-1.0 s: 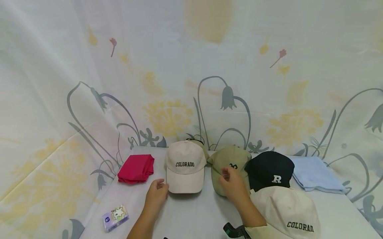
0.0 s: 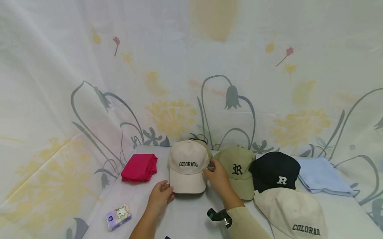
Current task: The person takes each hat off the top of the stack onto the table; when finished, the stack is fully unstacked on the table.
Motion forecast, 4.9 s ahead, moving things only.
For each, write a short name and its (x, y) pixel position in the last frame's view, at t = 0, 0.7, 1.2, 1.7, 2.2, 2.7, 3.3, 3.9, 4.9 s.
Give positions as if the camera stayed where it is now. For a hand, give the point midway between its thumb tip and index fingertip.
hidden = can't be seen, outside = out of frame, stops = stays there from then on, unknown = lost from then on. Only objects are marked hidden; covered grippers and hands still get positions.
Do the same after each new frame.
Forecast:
cream COLORADO cap: (189, 167) (188, 168) (188, 169) (191, 173) (197, 176) (206, 185) (219, 194) (230, 202) (238, 207)
left hand: (172, 182) (175, 183) (175, 185) (177, 189) (182, 193) (191, 201) (202, 209) (211, 217) (222, 222)
right hand: (209, 163) (206, 164) (208, 166) (211, 169) (217, 172) (228, 181) (242, 189) (253, 197) (260, 203)

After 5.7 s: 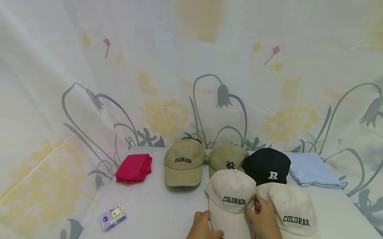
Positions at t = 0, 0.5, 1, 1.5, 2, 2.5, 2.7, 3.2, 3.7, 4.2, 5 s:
left hand: (218, 222) (218, 223) (218, 223) (217, 223) (212, 216) (185, 194) (176, 187) (167, 180) (168, 180) (168, 181) (171, 180)
right hand: (251, 199) (252, 200) (252, 200) (252, 198) (252, 187) (231, 167) (223, 162) (206, 154) (201, 153) (201, 157) (201, 160)

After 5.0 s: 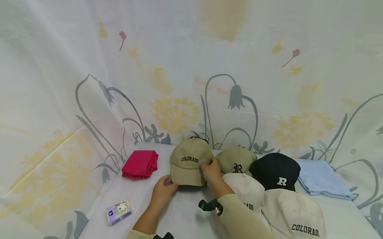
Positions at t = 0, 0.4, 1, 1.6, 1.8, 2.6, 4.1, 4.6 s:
khaki COLORADO cap: (190, 162) (190, 162) (189, 163) (188, 164) (187, 165) (187, 174) (185, 200) (183, 206)
left hand: (177, 178) (177, 178) (177, 179) (175, 181) (173, 183) (171, 192) (166, 221) (166, 227)
right hand: (208, 160) (208, 160) (207, 161) (207, 163) (206, 164) (206, 171) (204, 198) (203, 202)

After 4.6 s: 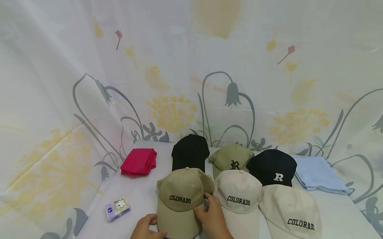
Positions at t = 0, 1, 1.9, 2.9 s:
left hand: (164, 224) (164, 225) (162, 172) (176, 161)
right hand: (200, 199) (200, 204) (208, 162) (202, 158)

